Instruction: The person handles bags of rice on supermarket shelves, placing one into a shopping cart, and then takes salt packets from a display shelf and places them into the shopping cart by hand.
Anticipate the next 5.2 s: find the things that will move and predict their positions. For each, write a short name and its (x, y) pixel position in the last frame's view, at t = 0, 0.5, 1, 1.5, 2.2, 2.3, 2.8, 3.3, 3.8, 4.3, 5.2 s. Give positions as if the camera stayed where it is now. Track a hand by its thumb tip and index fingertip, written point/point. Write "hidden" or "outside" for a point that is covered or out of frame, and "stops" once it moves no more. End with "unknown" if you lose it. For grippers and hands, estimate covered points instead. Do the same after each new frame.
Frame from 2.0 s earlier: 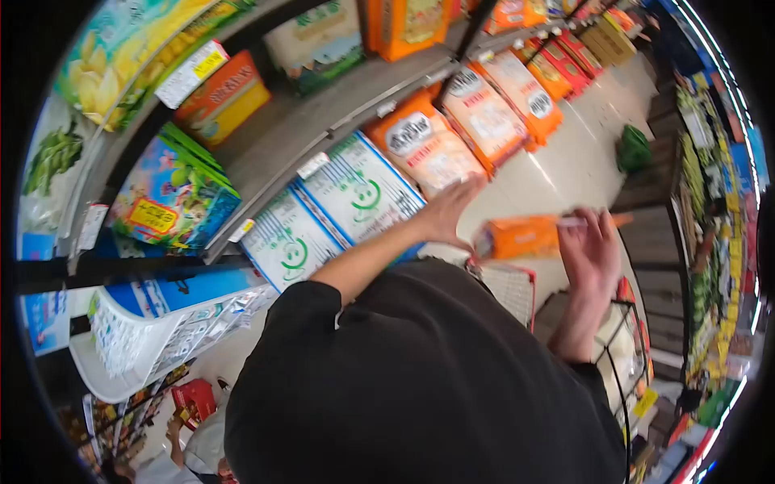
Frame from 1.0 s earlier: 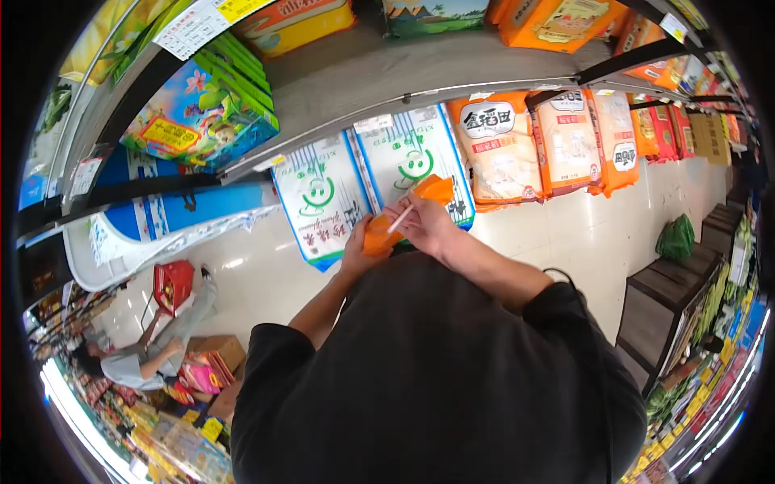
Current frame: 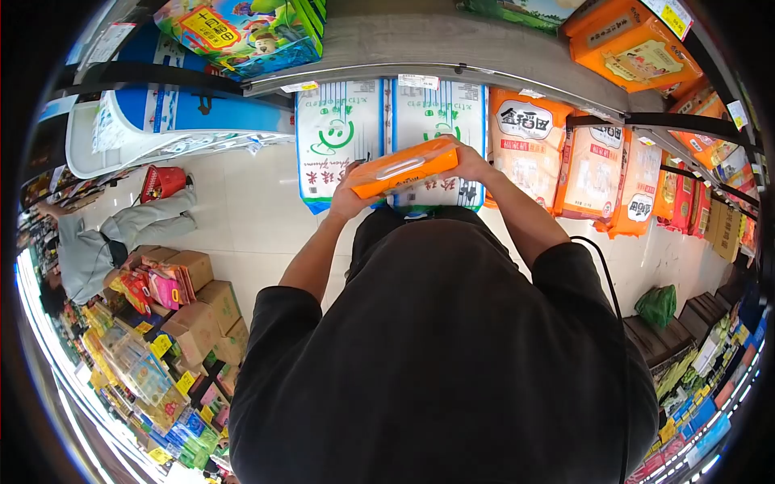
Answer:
orange rice bag with white handle: (402, 169) (406, 173) (444, 197) (575, 209) (668, 117) (663, 102) (657, 83) (654, 78) (659, 85) (661, 88) (653, 83)
left hand: (378, 195)/(364, 167) (379, 199)/(374, 174) (407, 210)/(402, 188) (503, 178)/(512, 155) (636, 110)/(638, 81) (620, 101)/(625, 71) (629, 80)/(626, 53) (625, 69)/(610, 53) (634, 78)/(617, 61) (542, 130)/(532, 106) (392, 228)/(377, 226)
right hand: (443, 177)/(441, 138) (445, 173)/(438, 139) (472, 200)/(473, 171) (600, 211)/(603, 189) (683, 146)/(696, 122) (679, 141)/(692, 115) (674, 130)/(685, 126) (652, 109)/(667, 109) (644, 97)/(681, 115) (626, 118)/(660, 118) (617, 93)/(654, 116)

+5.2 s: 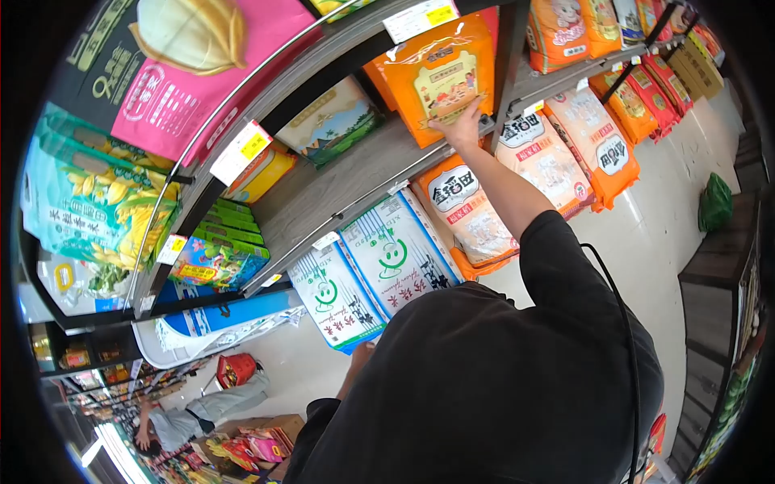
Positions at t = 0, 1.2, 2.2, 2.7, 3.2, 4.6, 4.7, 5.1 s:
pale yellow rice bag with landscape picture: hidden hidden (471, 427) (475, 438) (482, 440) (493, 433) (489, 433) (449, 483)
left hand: (379, 345)/(372, 347) (372, 354)/(367, 353) (382, 316)/(378, 306) (351, 343)/(349, 334) (380, 381)/(379, 373) (367, 393)/(363, 386) (364, 389)/(359, 380) (388, 415)/(399, 391)
right hand: (431, 126)/(483, 97) (460, 170)/(480, 145) (463, 436)/(465, 436) (463, 454)/(465, 461) (473, 454)/(468, 463) (514, 431)/(505, 433) (514, 431)/(512, 425) outside

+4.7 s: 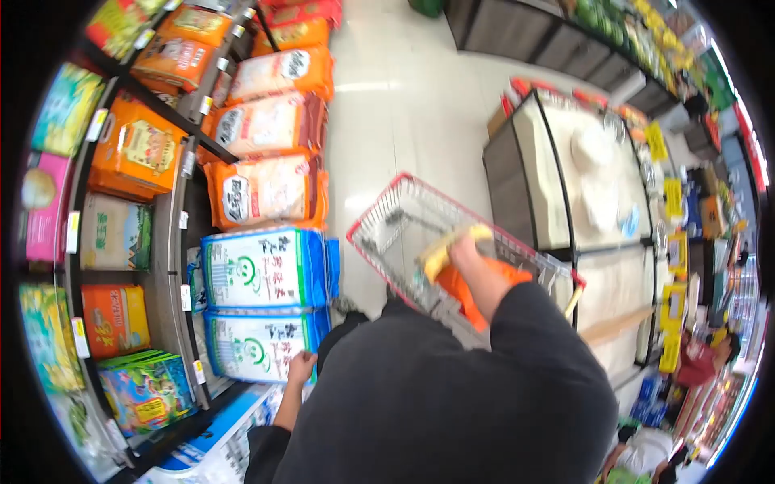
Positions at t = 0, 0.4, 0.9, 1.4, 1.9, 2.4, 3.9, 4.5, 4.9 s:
pale yellow rice bag with landscape picture: (453, 254) (364, 298) (179, 365) (117, 284) (111, 240) (127, 236) (122, 227) (128, 227) (122, 228)
left hand: (317, 355)/(310, 356) (315, 330)/(285, 297) (239, 323)/(211, 311) (136, 291)/(121, 294) (126, 249)/(113, 253) (115, 251)/(110, 259) (110, 225)/(101, 227) (124, 224)/(112, 212) (151, 229)/(145, 218)
right hand: (462, 224)/(452, 224) (440, 221)/(430, 240) (176, 311)/(178, 322) (91, 274)/(92, 271) (91, 215)/(94, 211) (167, 192)/(168, 195) (297, 190)/(303, 192) (290, 183)/(295, 185) (319, 179)/(324, 182)

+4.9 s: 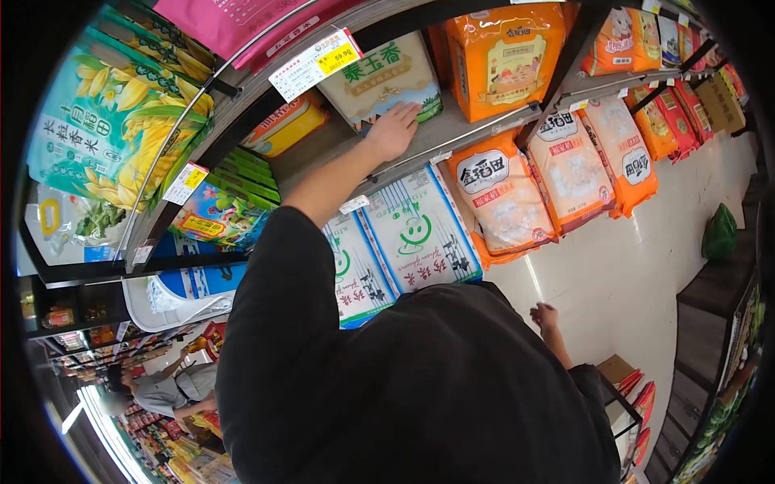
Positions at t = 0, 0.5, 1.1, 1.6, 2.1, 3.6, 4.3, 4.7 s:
pale yellow rice bag with landscape picture: (385, 82) (374, 96) stops
orange rice bag with yellow handle: hidden hidden (466, 435) (469, 446) (472, 444) outside (262, 369) (218, 280)
left hand: (412, 135)/(421, 117) (348, 338)/(344, 335) (353, 303)/(352, 302) (351, 344)/(349, 339) (361, 376)/(359, 368) (401, 449)/(426, 444) (284, 335)/(268, 307) (257, 254)/(233, 237)
right hand: (538, 302)/(535, 304) (520, 336)/(517, 336) (452, 417)/(449, 417) (450, 456)/(456, 455) (454, 448)/(458, 453) outside (244, 409)/(236, 413) (211, 315)/(204, 315)

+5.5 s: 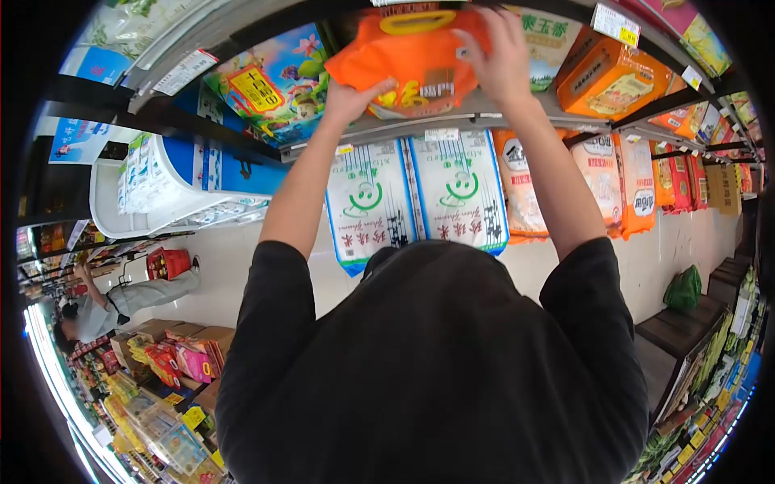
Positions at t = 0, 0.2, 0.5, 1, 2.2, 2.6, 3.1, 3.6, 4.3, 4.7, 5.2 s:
orange rice bag with yellow handle: (409, 63) (418, 60) (416, 57) (414, 67) (410, 67) (412, 58) (434, 140) (433, 156) (440, 158) stops
left hand: (392, 85)/(377, 66) (391, 80)/(379, 66) (387, 65)/(374, 53) (371, 30)/(361, 23) (367, 22)/(352, 22) (380, 62)/(368, 50) (404, 167)/(393, 139) (405, 183)/(403, 163) (400, 173)/(403, 154) stops
right hand: (458, 31)/(476, 8) (506, 134)/(526, 115) (503, 278)/(509, 284) (509, 265)/(509, 265) (507, 269)/(508, 270) (509, 243)/(506, 246) (528, 145)/(480, 134) (520, 192)/(495, 173) (508, 203)/(496, 184) (495, 201)/(488, 182) (495, 204)/(490, 182)

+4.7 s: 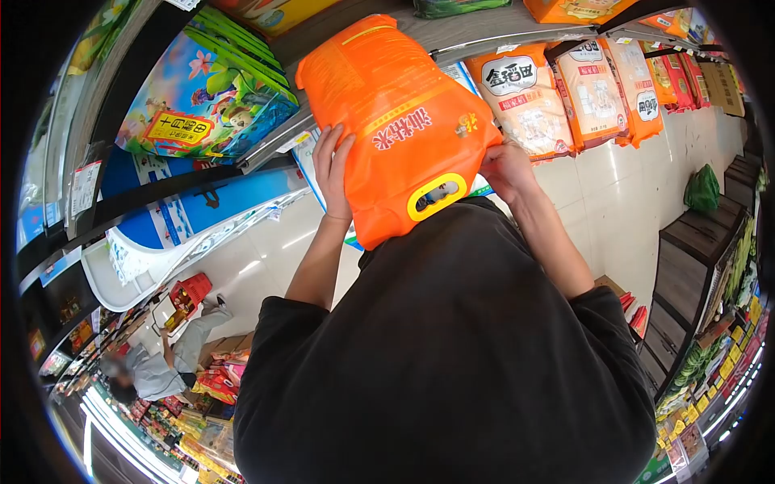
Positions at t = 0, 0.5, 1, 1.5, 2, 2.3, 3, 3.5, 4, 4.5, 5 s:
orange rice bag with yellow handle: (397, 125) (396, 131) (378, 107) (373, 89) (368, 86) stops
left hand: (357, 155)/(352, 135) (353, 156)/(350, 134) (346, 158)/(343, 134) (303, 128)/(308, 111) (296, 121)/(305, 106) (293, 120)/(301, 105) (290, 117)/(294, 102) stops
right hand: (482, 155)/(468, 133) (483, 158)/(470, 132) (497, 78)/(481, 64) (459, 32)/(458, 41) (444, 20)/(452, 32) (452, 22)/(451, 33) (460, 33)/(441, 41) (458, 36)/(437, 44) (451, 38)/(432, 43) (454, 44)/(434, 45) (458, 43)/(435, 45)

